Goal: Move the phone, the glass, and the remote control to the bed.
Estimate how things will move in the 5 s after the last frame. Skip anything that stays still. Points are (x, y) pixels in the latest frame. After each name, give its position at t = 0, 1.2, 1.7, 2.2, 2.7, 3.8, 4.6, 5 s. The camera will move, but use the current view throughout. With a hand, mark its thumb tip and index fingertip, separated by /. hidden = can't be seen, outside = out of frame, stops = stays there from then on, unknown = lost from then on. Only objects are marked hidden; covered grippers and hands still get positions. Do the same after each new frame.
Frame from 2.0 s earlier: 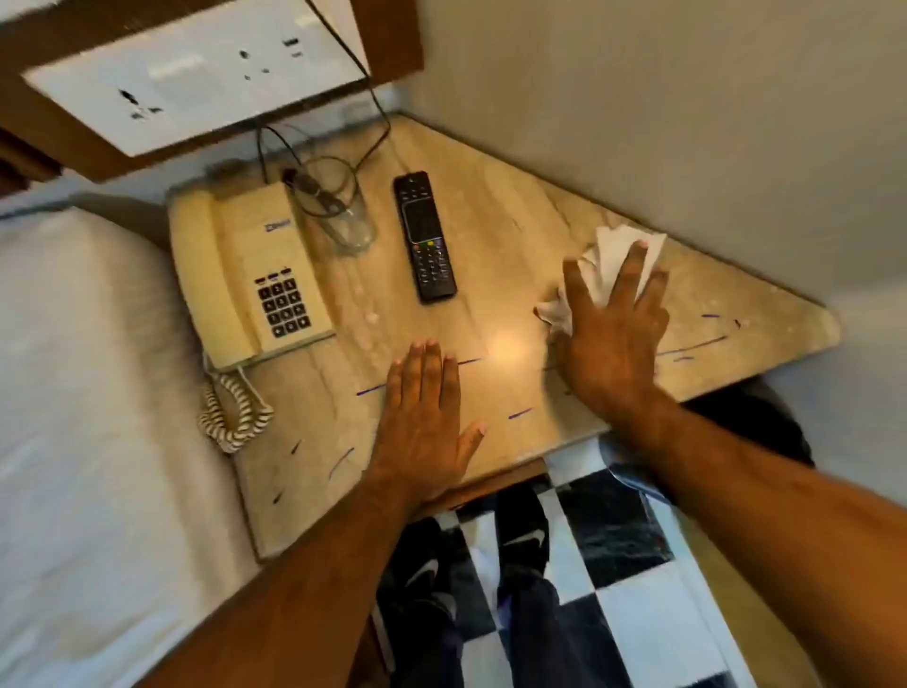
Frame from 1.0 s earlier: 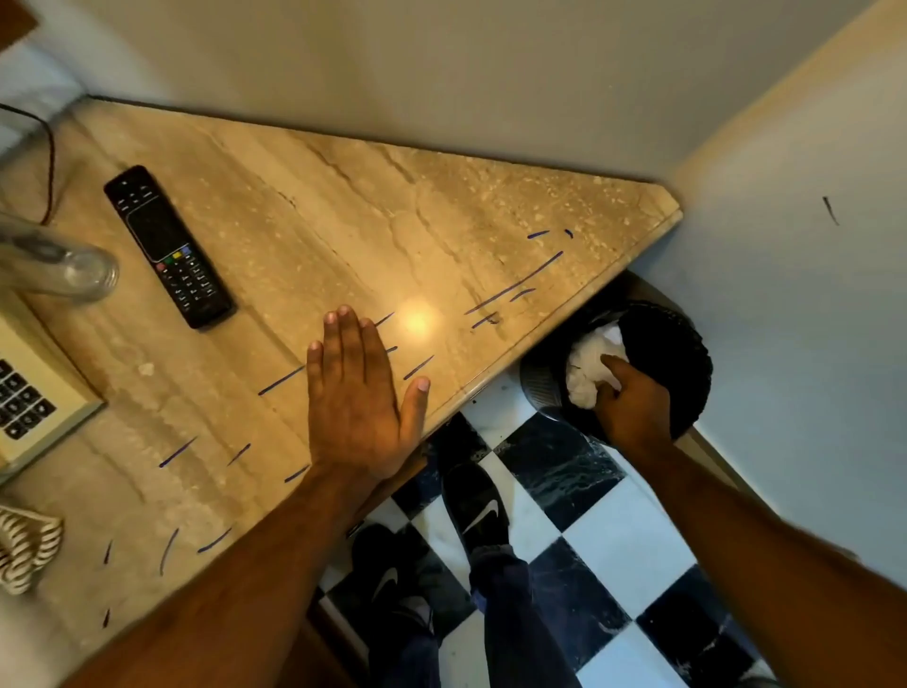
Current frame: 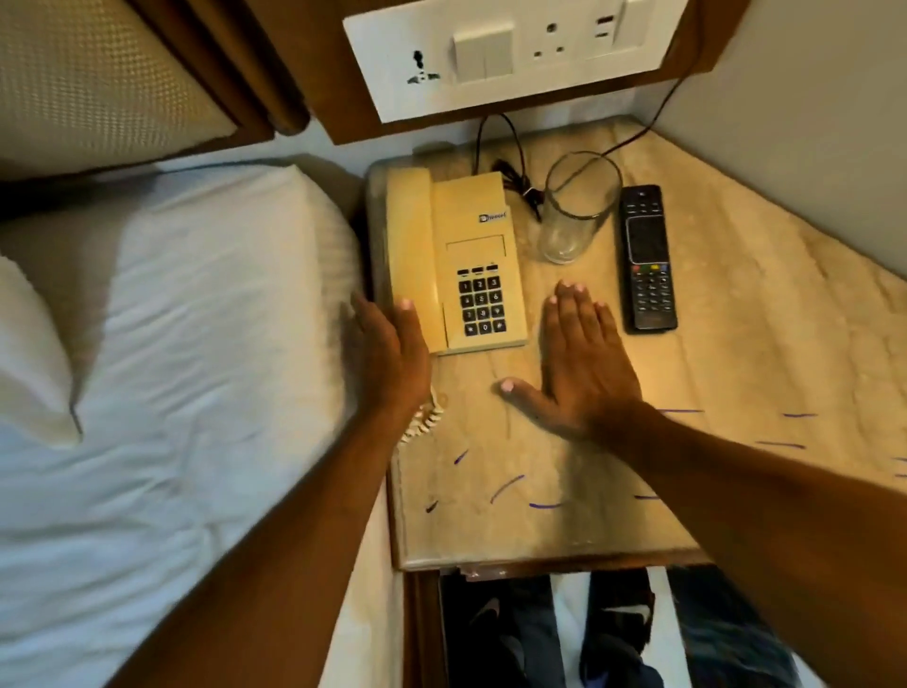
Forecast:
cream corded telephone: (453, 261) (225, 300) (233, 293) stops
clear drinking glass: (577, 207) (577, 207) (577, 207) (542, 235) (242, 466) (178, 465) stops
black remote control: (648, 258) (648, 258) (648, 258) (648, 258) (648, 258) (648, 258) (266, 500) (253, 500)
left hand: (402, 300)/(363, 297) (198, 319)/(190, 316) (464, 276)/(392, 219) (574, 264)/(509, 196) (229, 510)/(213, 441) (658, 276)/(600, 236) (288, 540)/(246, 515) (370, 507)/(323, 483)
right hand: (503, 375)/(556, 298) (507, 374)/(553, 296) (540, 385)/(573, 311) (554, 385)/(582, 316) (469, 381)/(519, 318) (637, 418)/(690, 341) (513, 420)/(567, 350) (527, 436)/(570, 354)

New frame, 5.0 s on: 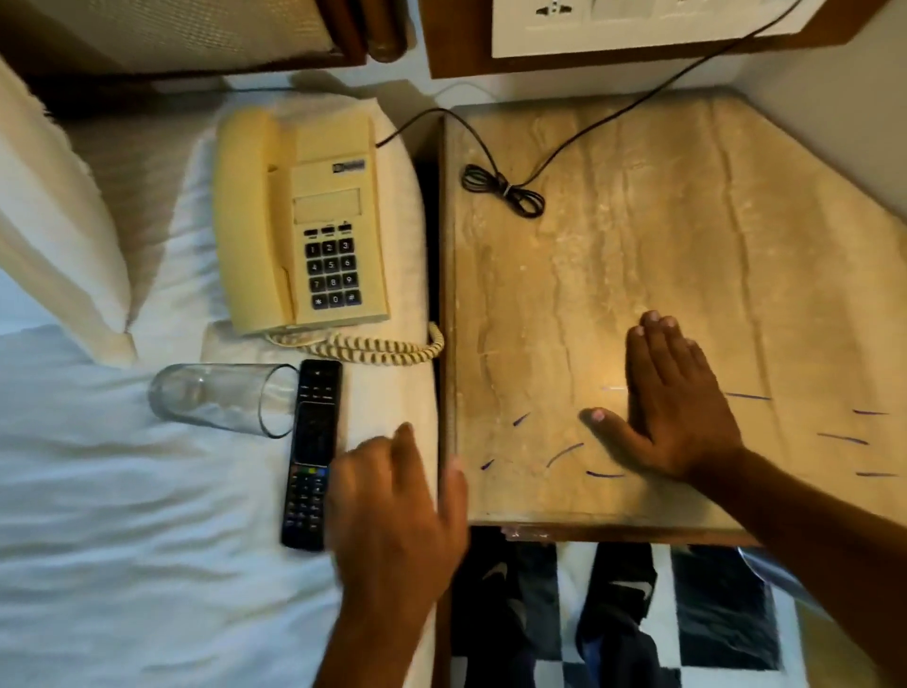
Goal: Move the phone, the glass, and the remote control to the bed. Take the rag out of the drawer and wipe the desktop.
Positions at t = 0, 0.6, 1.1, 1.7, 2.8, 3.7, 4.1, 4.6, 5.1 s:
red rag: hidden hidden hidden (618, 542) (651, 595) (725, 412) (725, 412) (708, 395) (599, 473)
wooden drawer: (624, 536) (624, 536) (624, 536) (624, 566) (656, 616) (632, 604) (620, 574) (603, 531) hidden
left hand: (445, 455)/(394, 427) (571, 417)/(520, 335) (572, 421)/(516, 336) (572, 420)/(512, 336) (574, 421)/(512, 336) (566, 412)/(514, 336) (566, 414)/(514, 337) (565, 413)/(515, 338) (520, 311)/(517, 265)
right hand: (592, 405)/(640, 329) (596, 426)/(647, 341) (618, 575)/(623, 584) (616, 683)/(622, 643) (651, 627)/(659, 602) (692, 603)/(672, 659) unknown

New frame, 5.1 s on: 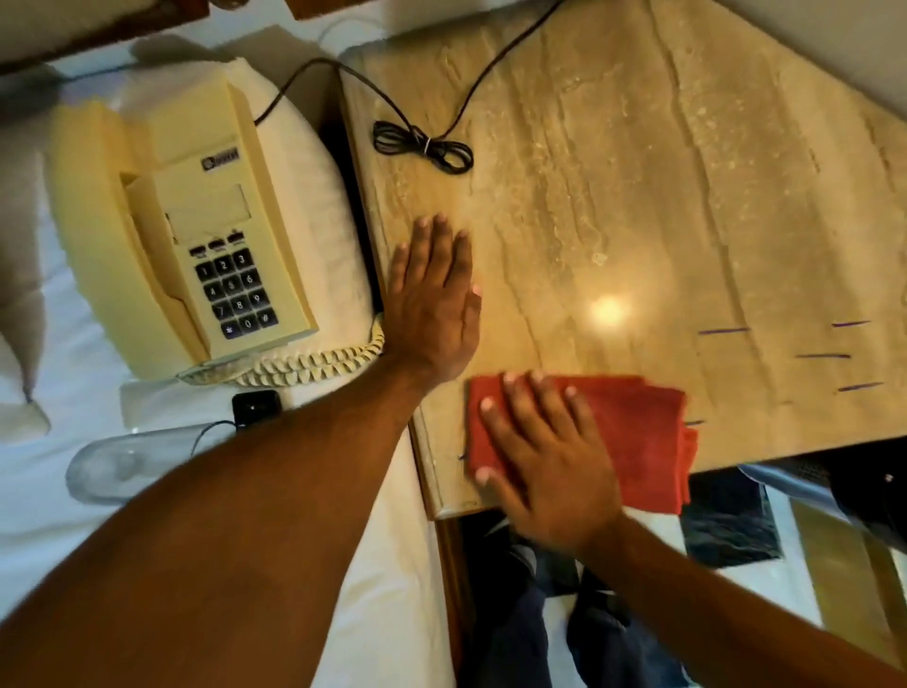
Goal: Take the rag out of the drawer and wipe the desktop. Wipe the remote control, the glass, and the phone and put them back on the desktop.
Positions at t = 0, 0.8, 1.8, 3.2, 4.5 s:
black remote control: (256, 410) (256, 410) hidden hidden (296, 476)
red rag: (581, 440) (667, 346) outside outside (547, 367)
left hand: (470, 283)/(457, 231) (474, 285)/(461, 232) (726, 364)/(718, 283) (708, 368)/(710, 281) (330, 524)/(304, 471)
right hand: (482, 466)/(488, 397) (572, 334)/(598, 274) outside outside (492, 396)/(484, 354)

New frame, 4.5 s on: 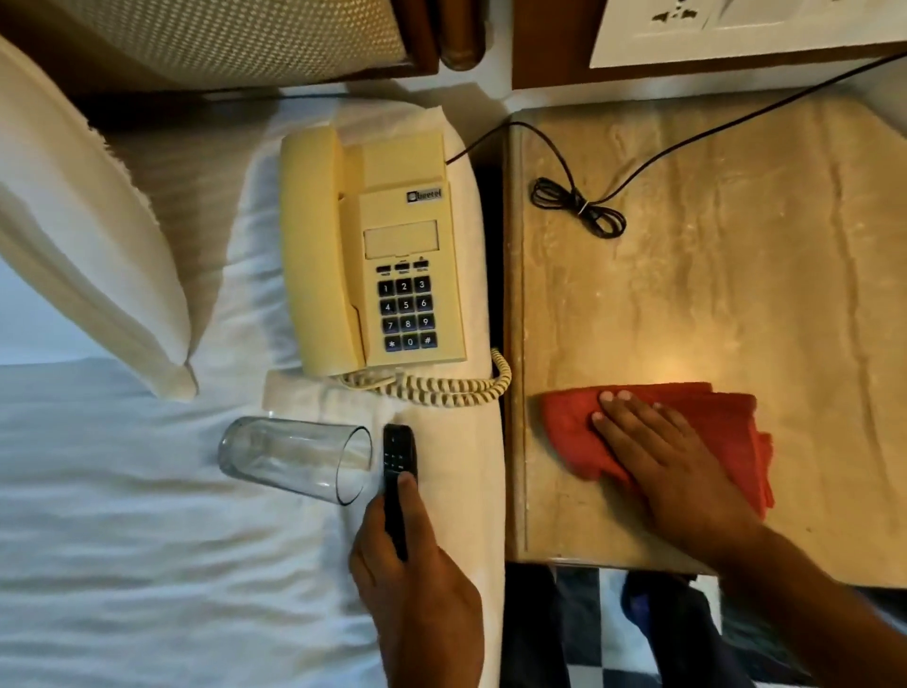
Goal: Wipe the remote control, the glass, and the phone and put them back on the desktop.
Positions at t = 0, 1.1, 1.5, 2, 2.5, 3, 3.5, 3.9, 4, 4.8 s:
clear drinking glass: (296, 458) (296, 458) (296, 458) (296, 458) (296, 458) (587, 536) (776, 407) outside outside outside
black remote control: (400, 489) outside outside outside stops
red rag: (658, 440) outside (899, 470) (805, 477) (618, 454) (626, 411) (884, 453) (780, 443) (783, 444) (687, 421)
left hand: (435, 547)/(415, 488) (885, 323)/outside (895, 328)/outside (716, 504)/(702, 464) (377, 511)/(322, 424) (609, 458)/(580, 438) (868, 342)/(741, 324) outside/(905, 115) outside (415, 273)/(339, 244)
right hand: (607, 459)/(598, 413) outside (824, 500)/(807, 431) (722, 493)/(721, 421) (573, 481)/(545, 418) (612, 468)/(609, 408) (892, 471)/(902, 408) (719, 496)/(705, 425) (711, 497)/(705, 424) (633, 494)/(616, 418)

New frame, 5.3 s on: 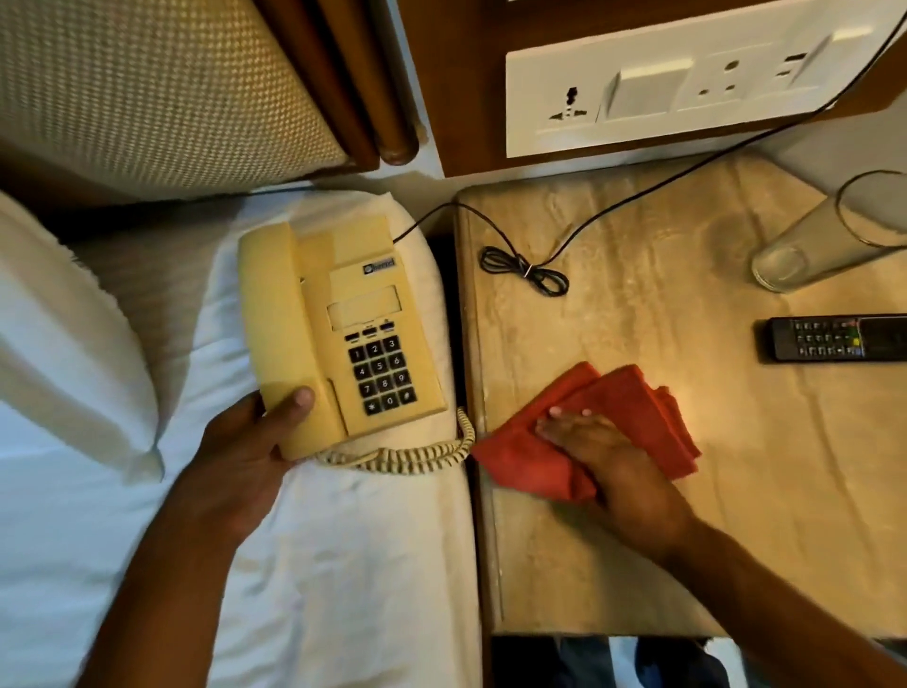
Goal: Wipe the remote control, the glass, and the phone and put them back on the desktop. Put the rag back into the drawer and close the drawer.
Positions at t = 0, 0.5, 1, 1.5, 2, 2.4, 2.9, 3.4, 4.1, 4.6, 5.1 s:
cream corded telephone: (337, 333) (586, 424) (572, 290) stops
red rag: (588, 433) (742, 442) (756, 413) (629, 276) (626, 225) (728, 475) (733, 482) (732, 490) (767, 669) outside outside
wooden drawer: hidden hidden hidden hidden hidden hidden hidden (716, 654) (682, 610) (683, 667) outside
left hand: (307, 398)/(318, 376) (572, 502)/(544, 450) (561, 360)/(497, 301) (569, 376)/(530, 315) (569, 375)/(530, 316) (572, 376)/(530, 316) (608, 558)/(581, 483) (600, 548)/(561, 472) (607, 553)/(565, 471) stops
right hand: (558, 478)/(538, 426) (690, 469)/(713, 399) (715, 440)/(738, 357) (584, 290)/(585, 219) (599, 225)/(595, 170) (674, 523)/(651, 445) (670, 518)/(664, 450) (686, 538)/(690, 479) (697, 648)/(667, 601) outside outside

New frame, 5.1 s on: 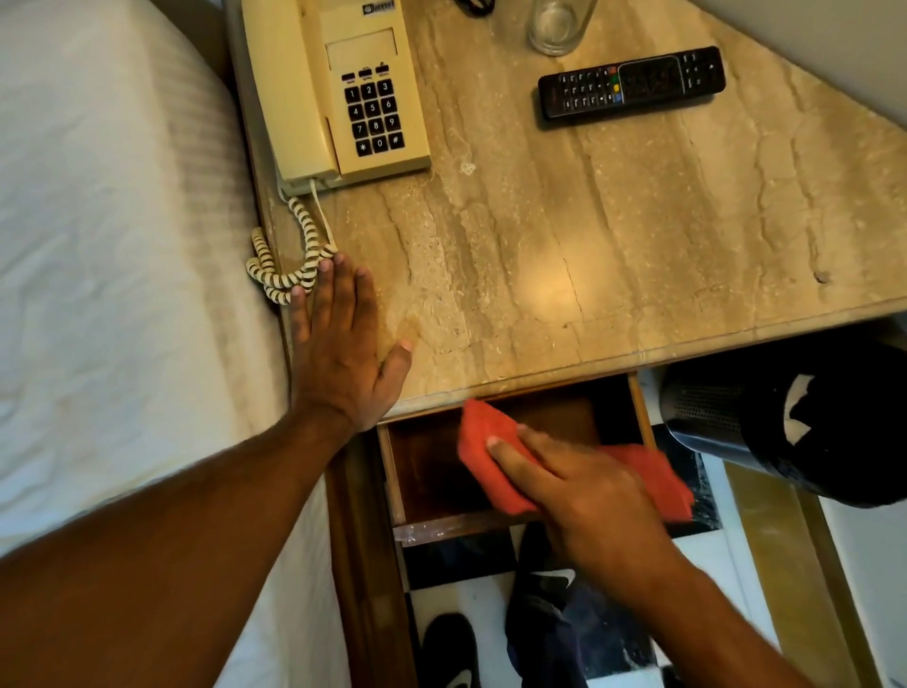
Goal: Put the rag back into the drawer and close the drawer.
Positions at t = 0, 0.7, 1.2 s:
red rag: (567, 468) (497, 438) (472, 427)
wooden drawer: (522, 462) (522, 462) (500, 447)
right hand: (538, 510)/(497, 441) (496, 459)/(495, 424) (573, 433)/(536, 354)

